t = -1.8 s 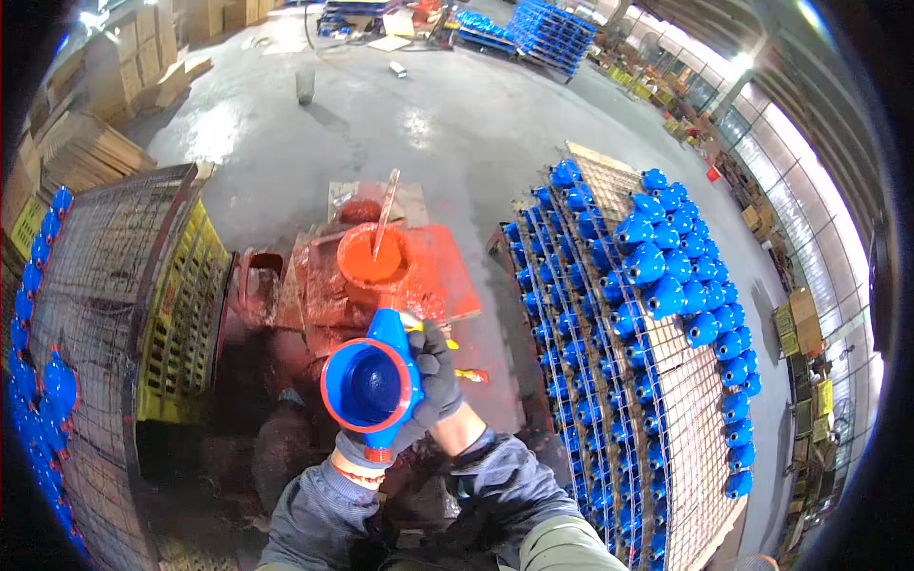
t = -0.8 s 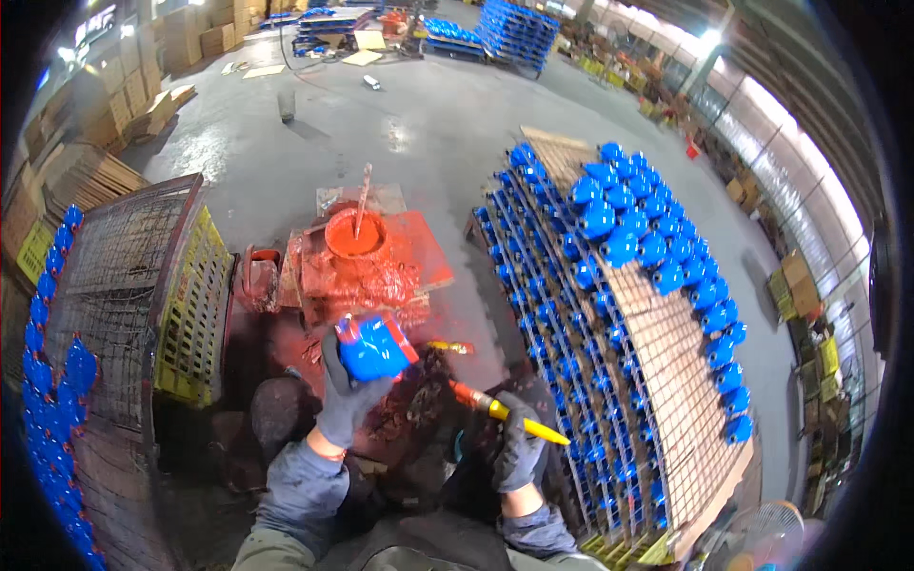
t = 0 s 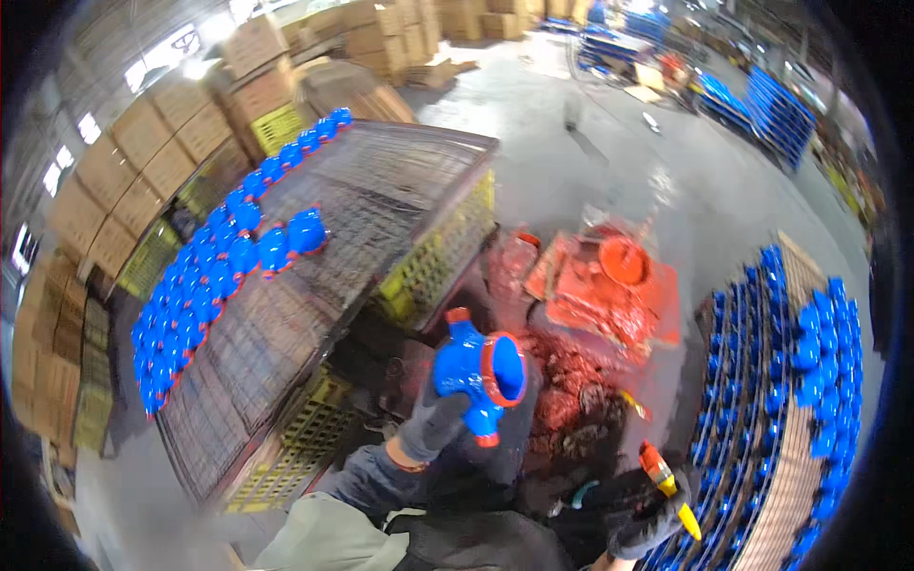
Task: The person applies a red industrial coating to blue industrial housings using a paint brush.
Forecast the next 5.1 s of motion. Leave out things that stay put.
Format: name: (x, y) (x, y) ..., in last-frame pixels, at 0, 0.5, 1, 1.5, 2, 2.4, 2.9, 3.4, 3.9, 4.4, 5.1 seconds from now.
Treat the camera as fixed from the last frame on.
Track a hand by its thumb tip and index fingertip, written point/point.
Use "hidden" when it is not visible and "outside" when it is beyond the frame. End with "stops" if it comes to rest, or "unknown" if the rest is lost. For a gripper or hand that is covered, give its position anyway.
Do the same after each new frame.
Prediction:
yellow-handled paint brush: (668, 485) (683, 466) (787, 417) (806, 379) (802, 389) (761, 419) (661, 289) (659, 284) (692, 293) (713, 352) (703, 347)
blue metal housing: (476, 374) (249, 302) (247, 310) (245, 318) (243, 327) stops
blue metal housing: (810, 388) (810, 388) (810, 388) (816, 372) (746, 419) (662, 366) (547, 235) (522, 221) (600, 284) (637, 319) (632, 306)
left hand: (480, 407)/(463, 339) (261, 315)/(235, 289) (504, 415)/(506, 401) (510, 420)/(515, 393) (586, 448)/(612, 409) (598, 310)/(661, 311) (498, 235)/(530, 216) (474, 234)/(519, 217) (598, 334)/(574, 266) (619, 375)/(625, 304) (626, 352)/(601, 293)
right hand: (683, 490)/(674, 476) (677, 462)/(687, 442) (761, 430)/(781, 405) (781, 398)/(798, 370) (768, 399)/(793, 379) (754, 429)/(767, 388) (666, 292)/(669, 282) (669, 281)/(666, 281) (719, 303)/(703, 287) (736, 356)/(712, 355) (718, 353)/(714, 351)

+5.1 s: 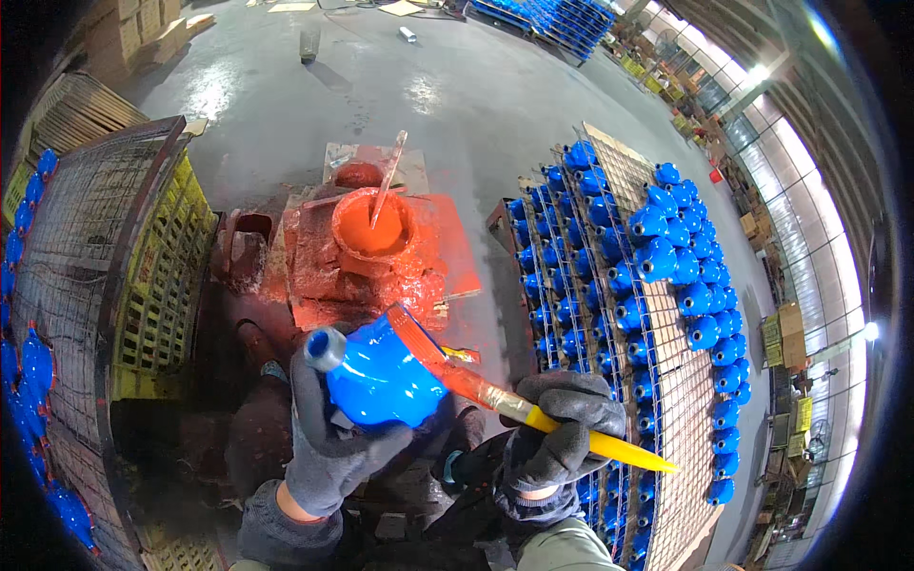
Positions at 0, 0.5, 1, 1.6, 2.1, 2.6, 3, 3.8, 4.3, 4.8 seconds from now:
yellow-handled paint brush: (536, 417) (535, 397) (539, 354) (528, 335) (524, 379) (548, 326) (504, 323) (472, 316) (525, 305) (497, 334)
blue metal housing: (383, 374) (381, 385) (385, 417) (430, 469) (398, 370) (384, 371) (407, 366) (385, 380) (421, 376) (419, 374)
left hand: (404, 432)/(331, 337) (284, 372)/(386, 339) (287, 383)/(413, 388) (370, 423)/(458, 446) (327, 356)/(414, 343) (299, 347)/(415, 343) (427, 396)/(385, 324) (347, 357)/(404, 348) (361, 343)/(407, 337) (434, 395)/(407, 341)
right hand: (569, 440)/(556, 403) (577, 398)/(542, 380) (569, 351)/(538, 334) (558, 318)/(523, 309) (538, 371)/(533, 361) (588, 323)/(555, 306) (512, 314)/(504, 303) (497, 310)/(469, 301) (565, 305)/(530, 288) (482, 325)/(486, 319)

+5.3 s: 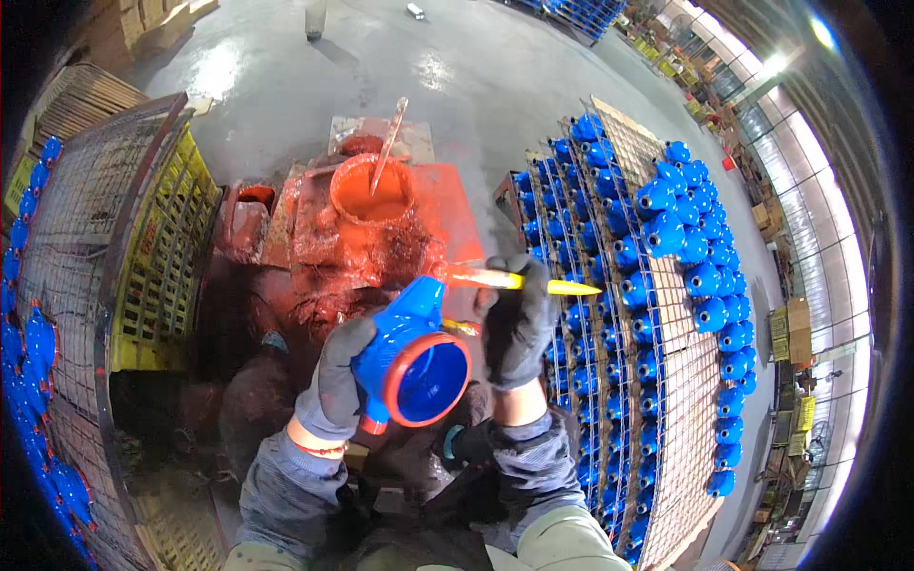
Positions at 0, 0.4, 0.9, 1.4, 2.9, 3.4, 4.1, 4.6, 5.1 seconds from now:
yellow-handled paint brush: (511, 281) (402, 282) (494, 370) (421, 446) (510, 445) (537, 464) (470, 508) (557, 421) (638, 455)
blue metal housing: (410, 361) (400, 350) (340, 303) (351, 302) (406, 370) (350, 364) (336, 475) (116, 303) (78, 307)
left hand: (364, 323)/(412, 314) (403, 343)/(442, 334) (309, 290)/(365, 263) (308, 292)/(371, 273) (409, 385)/(398, 329) (283, 333)/(341, 308) (265, 462)/(319, 421) (111, 330)/(94, 271) (99, 342)/(86, 315)
right hand: (535, 268)/(504, 268) (448, 340)/(430, 309) (524, 369)/(497, 357) (427, 448)/(427, 433) (524, 467)/(528, 444) (552, 474)/(548, 450) (471, 506)/(467, 501) (574, 425)/(556, 405) (615, 463)/(638, 434)

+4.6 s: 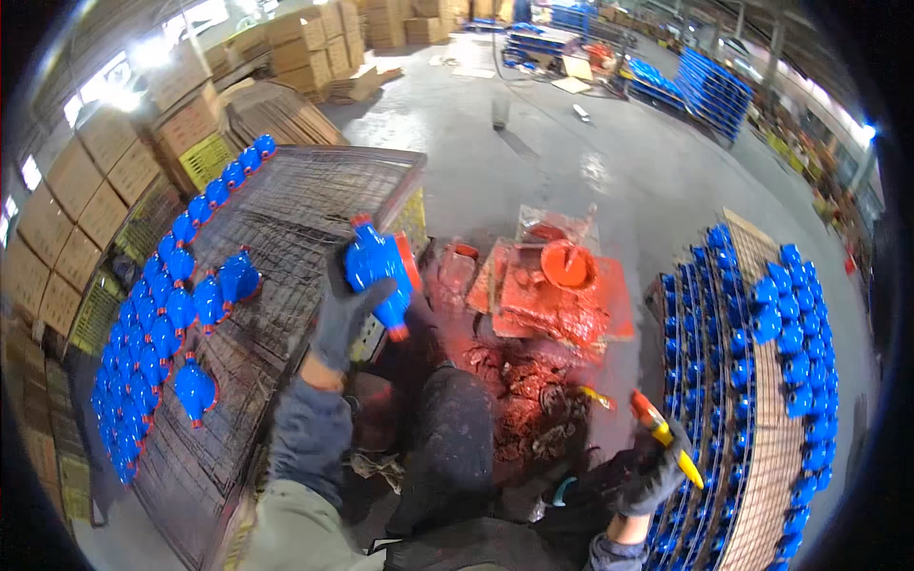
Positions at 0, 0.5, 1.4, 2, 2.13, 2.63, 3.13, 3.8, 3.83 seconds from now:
yellow-handled paint brush: (667, 437) (720, 488) outside (767, 567) (776, 535) (692, 467) (625, 321) (605, 286) (606, 290)
blue metal housing: (380, 273) (323, 265) (253, 255) stops
blue metal housing: hidden hidden (766, 570) (753, 560) (750, 550) (623, 414) (496, 286) (467, 253) (468, 253)
left hand: (390, 282)/(367, 245) (314, 301)/(308, 278) outside (555, 487)/(570, 478) (591, 506)/(606, 497) (554, 350)/(621, 356) (441, 269)/(480, 251) (418, 267)/(464, 244) (419, 267)/(466, 244)
right hand: (679, 439)/(668, 426) (701, 491)/(723, 468) unknown

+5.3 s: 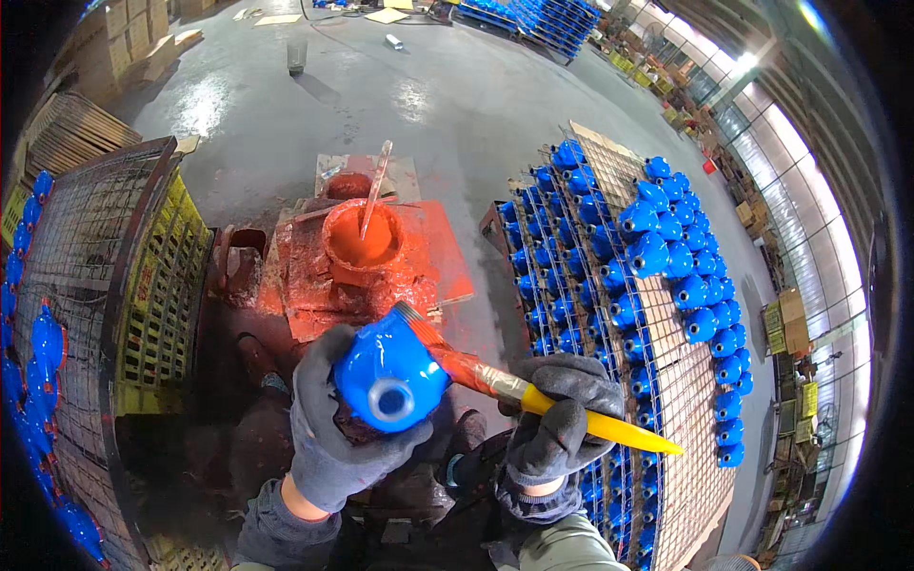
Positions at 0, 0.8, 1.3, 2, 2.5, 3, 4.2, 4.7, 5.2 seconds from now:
yellow-handled paint brush: (536, 398) (529, 379) (523, 340) (523, 300) (503, 365) (505, 317) (506, 322) (468, 298) (490, 316)
blue metal housing: (390, 375) (367, 376) (388, 420) (405, 414) (388, 368) (370, 352) (410, 377) (404, 375) (417, 366)
left hand: (419, 428)/(346, 342) (269, 354)/(387, 344) (320, 389)/(431, 412) (327, 388)/(437, 401) (311, 358)/(392, 341) (297, 342)/(408, 345) (413, 375)/(395, 334) (390, 378)/(416, 342) (435, 390)/(403, 337)
right hand: (563, 411)/(547, 377) (561, 386)/(526, 360) (562, 341)/(523, 324) (553, 296)/(524, 290) (523, 367)/(511, 347) (541, 313)/(516, 302) (515, 308)/(506, 303) (491, 297)/(461, 289) (504, 301)/(487, 295)

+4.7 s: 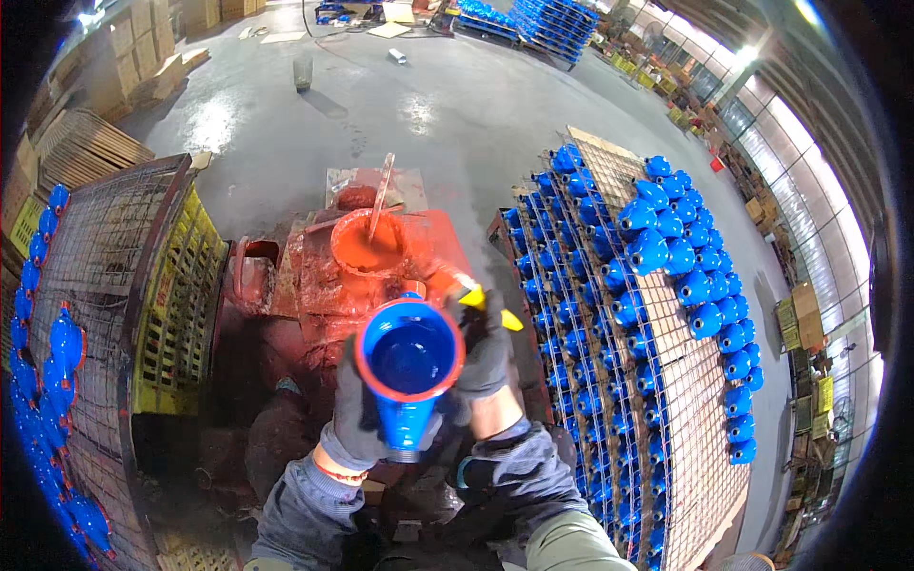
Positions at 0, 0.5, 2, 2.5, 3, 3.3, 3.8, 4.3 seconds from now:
yellow-handled paint brush: (474, 297) (491, 310) (462, 287) (456, 446) (556, 454) (542, 480) (492, 494) (545, 478)
blue metal housing: (408, 365) (423, 360) (436, 371) (371, 321) (390, 380) (415, 460) (399, 409) (394, 432)
left hand: (394, 366)/(421, 335) (441, 384)/(410, 333) (352, 356)/(424, 321) (315, 313)/(371, 291) (393, 410)/(353, 344) (414, 487)/(426, 501) (405, 436)/(386, 399) (396, 454)/(394, 444)
right hand: (497, 296)/(468, 289) (503, 295)/(488, 291) (494, 290)/(463, 310) (455, 454)/(461, 433) (566, 468)/(554, 437) (549, 479)/(546, 473) (503, 492)/(498, 489) (555, 486)/(555, 473)

